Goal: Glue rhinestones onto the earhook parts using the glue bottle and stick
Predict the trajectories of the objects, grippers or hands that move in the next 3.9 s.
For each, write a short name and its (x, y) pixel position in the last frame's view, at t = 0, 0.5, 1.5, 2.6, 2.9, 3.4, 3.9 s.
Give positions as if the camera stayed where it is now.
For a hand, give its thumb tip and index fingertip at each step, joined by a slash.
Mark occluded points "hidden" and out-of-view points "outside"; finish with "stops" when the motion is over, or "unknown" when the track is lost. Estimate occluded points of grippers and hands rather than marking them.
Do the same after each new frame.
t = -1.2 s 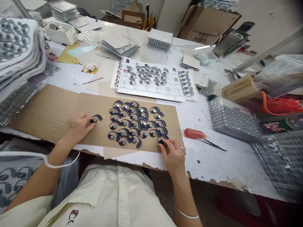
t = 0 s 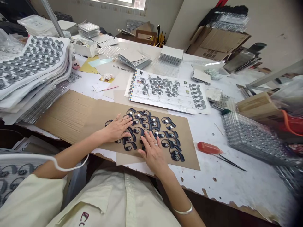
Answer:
red glue squeeze bottle: (209, 149) (209, 149) (209, 149) (209, 149) (209, 149) (204, 148) (246, 145)
left hand: (130, 135)/(132, 124) (133, 123)/(134, 116) (146, 130)/(148, 121) (154, 145)/(154, 137) (160, 147)/(155, 146) (158, 146)/(156, 145) (166, 153)/(162, 149)
right hand: (139, 150)/(141, 138) (139, 145)/(140, 134) (150, 132)/(152, 121) (171, 146)/(173, 136) (166, 150)/(164, 144) (214, 153)/(206, 142) (228, 142)/(246, 138)

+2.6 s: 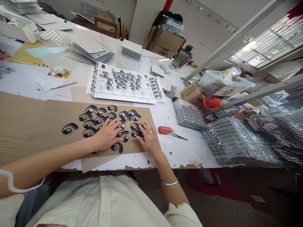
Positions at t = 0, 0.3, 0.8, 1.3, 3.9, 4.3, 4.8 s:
red glue squeeze bottle: (166, 131) (166, 131) (162, 130) (183, 122) (176, 140) (191, 139) (128, 113)
pink applicator stick: (63, 86) (63, 86) (63, 86) (63, 86) hidden (38, 110) (76, 147)
cardboard sheet of black earhooks: (97, 129) (97, 129) (97, 129) (97, 129) hidden (121, 131) (121, 131)
left hand: (122, 139)/(122, 130) (128, 139)/(124, 139) (126, 139)/(124, 138) (134, 142)/(131, 140) unknown
right hand: (137, 136)/(138, 125) (133, 140)/(132, 135) (168, 132)/(163, 125) (173, 123)/(183, 117) (181, 139)/(177, 136) (198, 135)/(188, 134) (128, 111)/(125, 109)

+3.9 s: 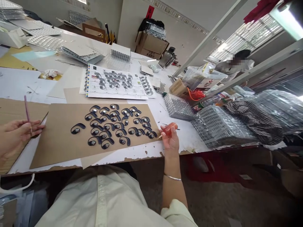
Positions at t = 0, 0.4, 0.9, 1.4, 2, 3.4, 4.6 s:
red glue squeeze bottle: (169, 129) (181, 125) (121, 104) (109, 112) (101, 119) (92, 125) (92, 125)
pink applicator stick: hidden (33, 107) (72, 140) (80, 134) (76, 150) (76, 159) (76, 159)
black earhook part: (78, 128) (78, 128) (78, 128) (89, 126) (92, 130) stops
right hand: (173, 127)/(169, 125) (186, 121)/(178, 122) (122, 102)/(119, 102) (107, 110)/(109, 110) (98, 122)/(99, 118) (90, 128)/(90, 123) (90, 128)/(91, 122)

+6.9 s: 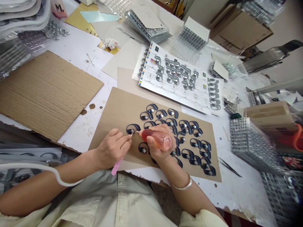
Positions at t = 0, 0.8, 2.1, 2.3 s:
pink applicator stick: (117, 165) (117, 152) (114, 139) (114, 139)
left hand: (131, 140)/(129, 144) (127, 137)/(129, 141) (128, 135)/(127, 136) (129, 135)/(126, 136)

